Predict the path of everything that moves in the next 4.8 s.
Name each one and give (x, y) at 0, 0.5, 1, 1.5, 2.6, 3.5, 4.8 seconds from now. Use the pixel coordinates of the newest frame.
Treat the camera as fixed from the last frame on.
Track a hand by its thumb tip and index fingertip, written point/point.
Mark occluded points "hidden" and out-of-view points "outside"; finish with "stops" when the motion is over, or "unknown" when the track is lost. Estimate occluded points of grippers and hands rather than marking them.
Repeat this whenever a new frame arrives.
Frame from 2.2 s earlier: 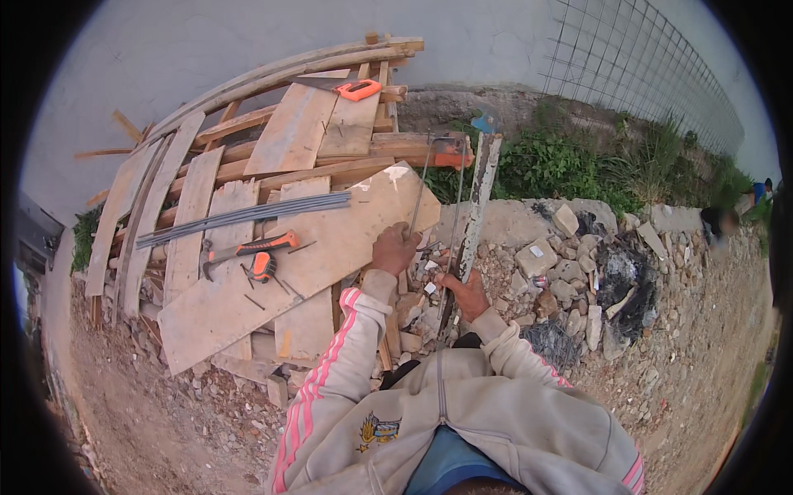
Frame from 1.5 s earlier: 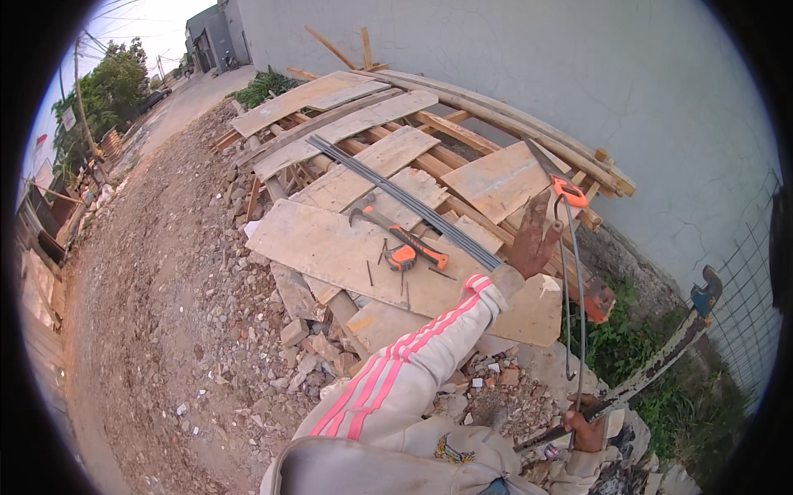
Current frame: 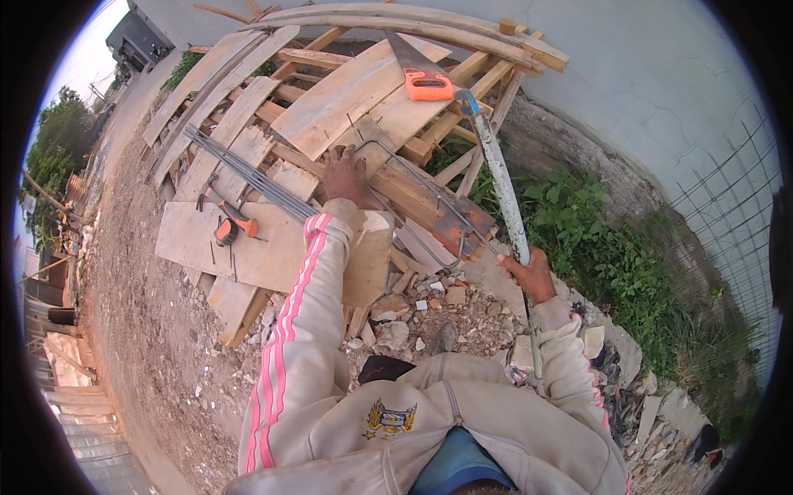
long white rebar bending bar with blue tip: (514, 229) (507, 214) (553, 227) (560, 282) (573, 250) (537, 323) (517, 354)
left hand: (361, 161)/(351, 146) (405, 168)/(375, 144) (423, 176)/(392, 142) unknown
right hand: (500, 257)/(509, 261) (497, 258)/(507, 264) (549, 273)/(560, 267) (575, 315)/(585, 307) (595, 247)/(599, 238) (554, 357)/(561, 356) (519, 433)/(531, 436)

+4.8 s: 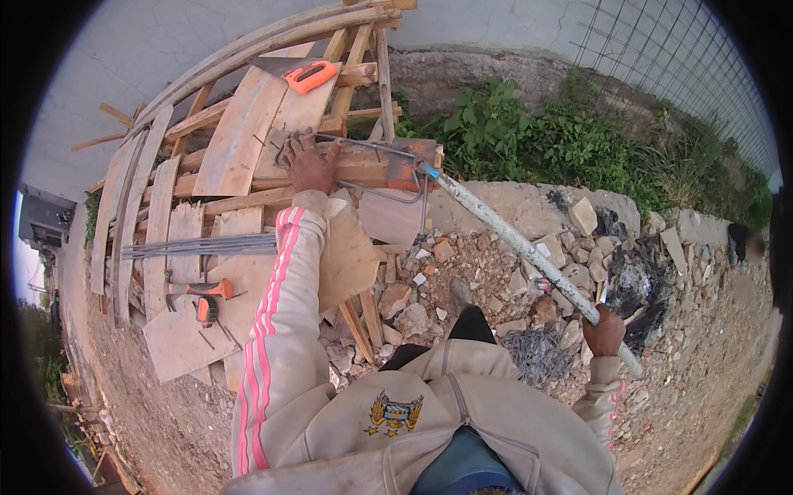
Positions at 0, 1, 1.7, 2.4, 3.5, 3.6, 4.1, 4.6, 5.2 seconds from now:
long white rebar bending bar with blue tip: (533, 254) (528, 280) (523, 294) (511, 252) (479, 134) (468, 129) (441, 140) (439, 141) (440, 147)
bent steel rebar stirrup: (353, 165) (354, 164) (351, 165) (356, 167) (380, 207) (385, 214) (382, 229) stops
left hand: (341, 144)/(312, 131) (420, 215)/(408, 217) (419, 214)/(407, 215) (371, 159)/(368, 144) (343, 200)/(337, 196) (353, 218)/(347, 214) (357, 233)/(351, 224) (418, 222)/(369, 185) (412, 222)/(369, 183)
right hand: (584, 318)/(595, 314) (565, 353)/(574, 352) (545, 368)/(556, 367) (528, 315)/(537, 307) (457, 174)/(455, 175) (453, 166)/(452, 166) (442, 172)/(446, 173) (442, 175)/(450, 179) (443, 177)/(451, 182)

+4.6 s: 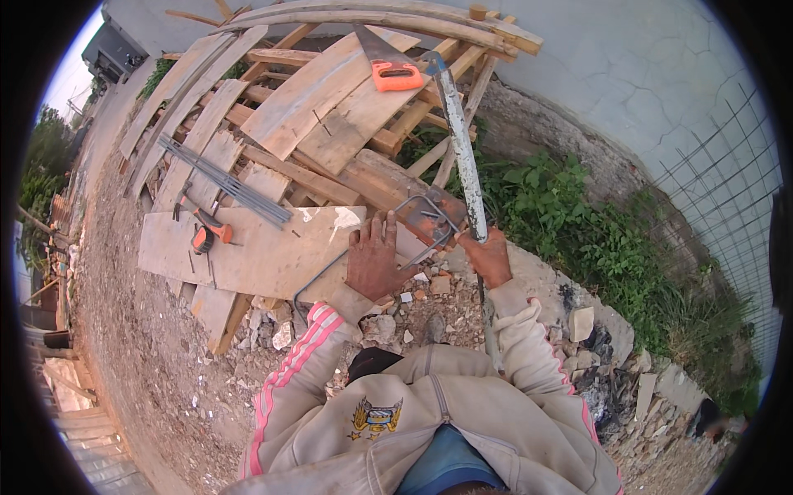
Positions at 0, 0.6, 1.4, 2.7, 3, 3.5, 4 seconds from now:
long white rebar bending bar with blue tip: (475, 204) (473, 210) (545, 278) (566, 283) (572, 262) (568, 231) (568, 250)
right hand: (459, 237)/(465, 244) (458, 240)/(464, 247) (568, 309)/(578, 301) (588, 309)/(598, 303) (597, 274)/(606, 263) (595, 230)/(599, 218) (591, 252)/(597, 246)

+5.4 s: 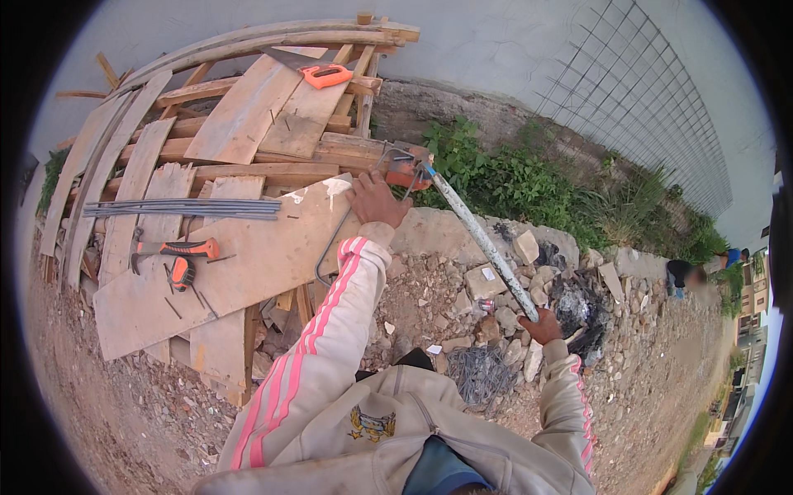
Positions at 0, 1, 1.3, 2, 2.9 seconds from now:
long white rebar bending bar with blue tip: (496, 257) (484, 289) (468, 306) (475, 295) (471, 306)
right hand: (520, 319)/(526, 318) (502, 347)/(503, 360) (477, 360)/(476, 370) (492, 356)/(487, 366) (484, 363)/(475, 373)

